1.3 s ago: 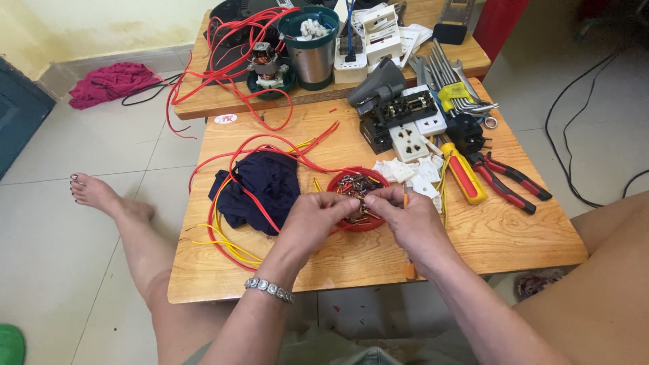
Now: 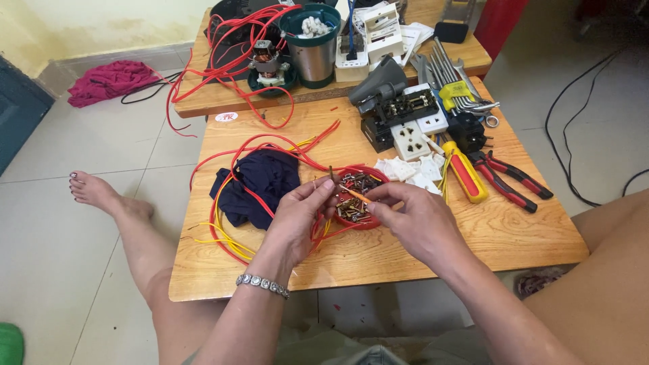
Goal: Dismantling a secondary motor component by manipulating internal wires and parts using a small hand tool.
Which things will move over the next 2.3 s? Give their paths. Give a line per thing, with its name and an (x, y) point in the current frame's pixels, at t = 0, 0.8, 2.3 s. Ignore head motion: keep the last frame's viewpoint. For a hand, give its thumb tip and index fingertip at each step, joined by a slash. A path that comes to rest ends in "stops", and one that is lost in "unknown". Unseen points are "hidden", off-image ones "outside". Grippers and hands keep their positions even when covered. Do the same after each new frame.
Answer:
right hand: (376, 212)/(370, 202) (380, 211)/(374, 208) (374, 225)/(379, 213)

